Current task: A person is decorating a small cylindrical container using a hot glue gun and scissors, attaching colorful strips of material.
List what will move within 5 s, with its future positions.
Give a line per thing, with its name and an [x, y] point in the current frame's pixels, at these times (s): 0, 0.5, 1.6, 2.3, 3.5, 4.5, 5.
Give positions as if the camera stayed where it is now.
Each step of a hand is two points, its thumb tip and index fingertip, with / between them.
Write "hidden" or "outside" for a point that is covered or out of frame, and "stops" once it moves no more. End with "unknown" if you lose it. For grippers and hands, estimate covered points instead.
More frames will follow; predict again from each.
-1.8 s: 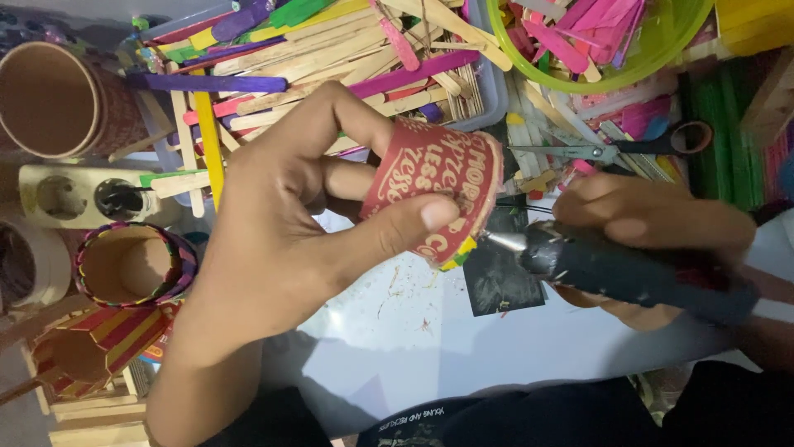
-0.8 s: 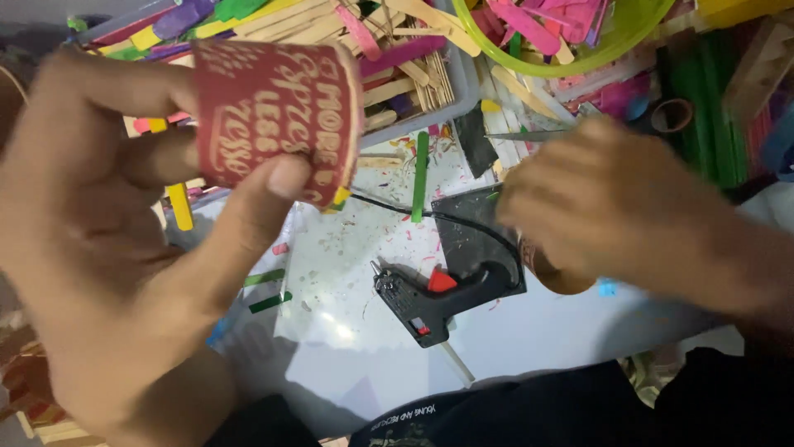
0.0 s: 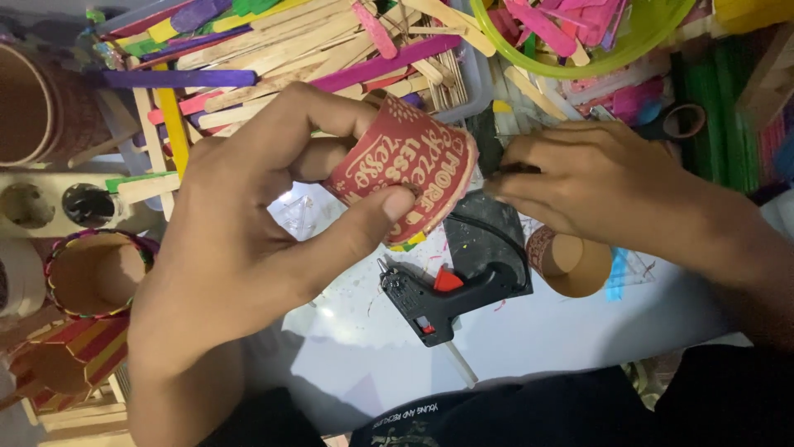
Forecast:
red printed paper cup: [403, 168] [416, 175] [415, 155] [427, 161] [447, 177] [438, 168] [438, 168]
tiny green stick piece: hidden hidden [496, 205] hidden hidden hidden [545, 212]
left hand: [404, 199]/[392, 146] [414, 208]/[389, 162] [419, 188]/[400, 139] [433, 183]/[426, 132] [456, 195]/[453, 146] [444, 182]/[441, 133] [444, 182]/[438, 134]
right hand: [520, 193]/[500, 192] [506, 189]/[497, 187] [503, 208]/[492, 182] [518, 223]/[496, 203] [484, 236]/[477, 224] [547, 248]/[549, 240] [550, 226]/[565, 206]

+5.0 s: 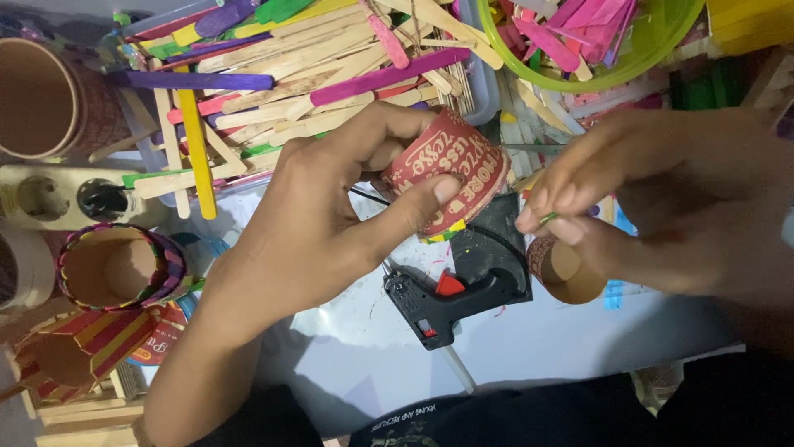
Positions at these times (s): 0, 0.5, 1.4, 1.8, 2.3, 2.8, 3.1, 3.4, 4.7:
red printed paper cup: [447, 173] [445, 172] [445, 171] [451, 174] [456, 178] [457, 179] [456, 179] [457, 180] [461, 190]
tiny green stick piece: [546, 219] [547, 219] [549, 221] [535, 218] [518, 215] hidden hidden hidden hidden
left hand: [452, 186]/[447, 141] [451, 185]/[450, 139] [448, 187]/[449, 138] [455, 192]/[447, 145] [461, 192]/[455, 146] [464, 193]/[456, 146] [462, 192]/[460, 150] [464, 196]/[459, 150] [472, 206]/[471, 159]
right hand: [551, 231]/[566, 213] [561, 222]/[558, 208] [555, 241]/[565, 198] [549, 224]/[543, 210] [552, 233]/[522, 206] [558, 224]/[539, 221] [538, 254]/[528, 233] [570, 270]/[519, 231] [490, 250]/[483, 235]

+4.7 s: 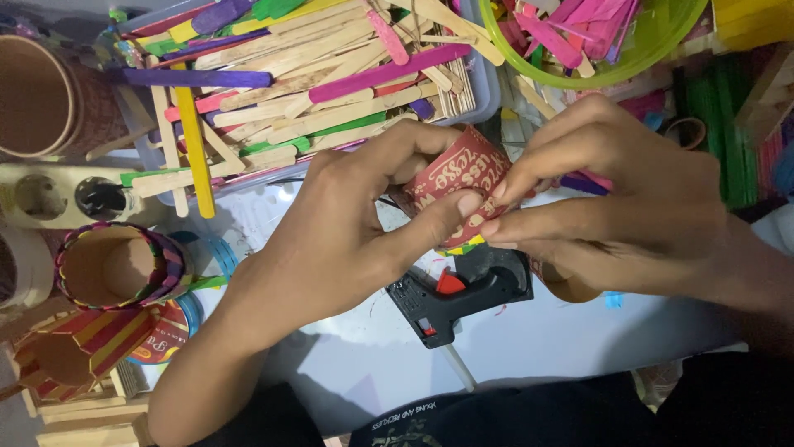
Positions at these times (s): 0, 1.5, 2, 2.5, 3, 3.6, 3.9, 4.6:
red printed paper cup: [462, 186] [461, 192] [460, 193] [472, 187] [477, 198] [479, 197] [476, 179] [471, 165]
tiny green stick piece: hidden hidden [482, 242] [495, 239] [497, 235] [499, 230] [502, 226] [497, 224]
left hand: [472, 202]/[472, 155] [478, 205]/[479, 163] [475, 209]/[475, 163] [477, 206]/[480, 145] [490, 214]/[495, 159] [489, 220]/[490, 156] [479, 202]/[477, 135] [490, 247]/[454, 162]
right hand: [491, 247]/[484, 232] [500, 251]/[490, 231] [500, 249]/[494, 229] [507, 257]/[508, 223] [522, 266]/[511, 246] [517, 268]/[507, 242] [591, 275]/[595, 243] [588, 284]/[616, 247]

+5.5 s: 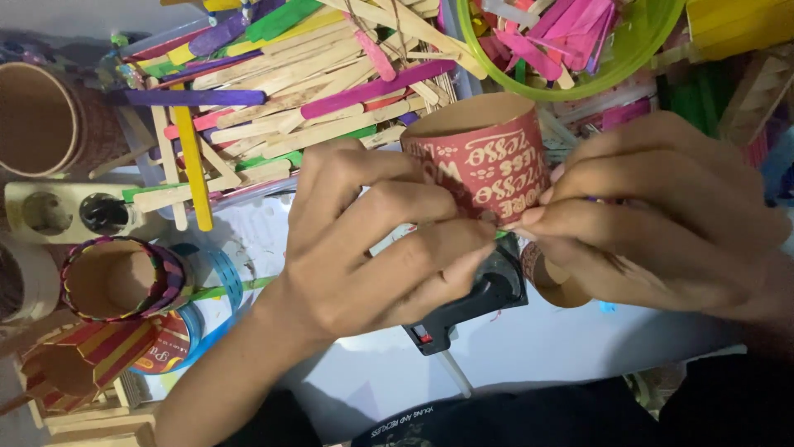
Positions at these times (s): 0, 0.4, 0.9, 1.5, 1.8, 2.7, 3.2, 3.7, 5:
red printed paper cup: [476, 164] [480, 163] [478, 159] [476, 153] [475, 153] [474, 156] [494, 142] [487, 170] [513, 129]
tiny green stick piece: [501, 233] [502, 237] [501, 232] hidden hidden hidden [512, 223] [520, 249] [575, 188]
left hand: [482, 233]/[476, 224] [481, 222]/[479, 230] [480, 219]/[477, 224] [487, 210]/[482, 212] [472, 204]/[480, 215] [478, 201]/[475, 215] [501, 224]/[488, 197] [475, 256]/[472, 186] [459, 195]/[455, 151]
right hand: [526, 235]/[530, 214] [526, 250]/[534, 220] [532, 244]/[528, 214] [524, 235]/[527, 207] [523, 229]/[530, 204] [536, 229]/[516, 208] [545, 249]/[554, 195] [543, 267]/[567, 234] [565, 198]/[591, 186]

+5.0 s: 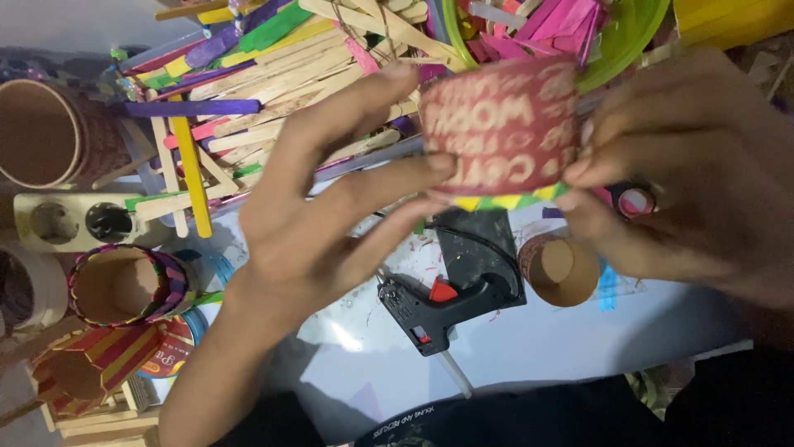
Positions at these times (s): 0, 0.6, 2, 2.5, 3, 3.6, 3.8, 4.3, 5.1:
red printed paper cup: [500, 132] [465, 150] [376, 91] stops
yellow craft stick: hidden hidden hidden hidden hidden [465, 216] [428, 177] [410, 183] [406, 231]
black-handled scissors: hidden hidden hidden [592, 159] [592, 159] [592, 159] [592, 159] [590, 172] [501, 243]
left hand: [447, 198]/[440, 156] [469, 214]/[474, 206] [325, 149]/[297, 139] [338, 161]/[317, 161] [337, 154]/[316, 155] [424, 212]/[448, 191] [380, 170]/[415, 163] [390, 214]/[438, 165] [390, 249]/[439, 198]
right hand: [555, 198]/[581, 186] [505, 237]/[507, 208] [499, 212]/[481, 178] [428, 157]/[428, 174] [451, 156]/[445, 184] [560, 215]/[526, 193] [646, 176]/[623, 134] [639, 222]/[606, 167] [516, 325]/[507, 186]

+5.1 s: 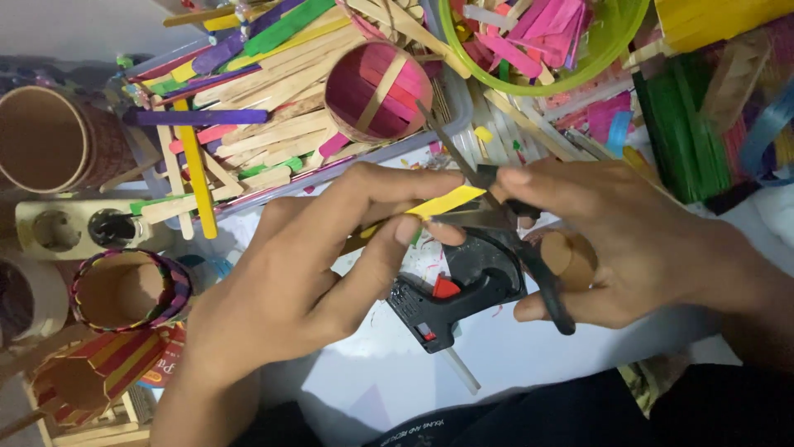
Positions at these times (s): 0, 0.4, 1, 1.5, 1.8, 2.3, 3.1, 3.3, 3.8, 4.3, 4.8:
yellow craft stick: [419, 212] [429, 208] [456, 196] [461, 198] [463, 198] [461, 197] [463, 201] [464, 202] [471, 205] stops
left hand: [405, 229]/[449, 180] [425, 223]/[455, 184] [431, 214]/[462, 177] [437, 217]/[471, 167] [439, 217]/[475, 167] [438, 218]/[473, 168] [436, 222]/[474, 172] [435, 221]/[474, 170] [443, 227]/[479, 179] [443, 222]/[483, 176] [445, 223]/[485, 175]
right hand: [521, 314]/[509, 174] [512, 307]/[515, 176] [511, 307]/[512, 181] [517, 314]/[522, 179] [513, 310]/[514, 177] [510, 306]/[500, 212] [510, 306]/[511, 210] [511, 305]/[499, 220] [513, 309]/[534, 184] [513, 306]/[530, 193] [509, 300]/[527, 193]

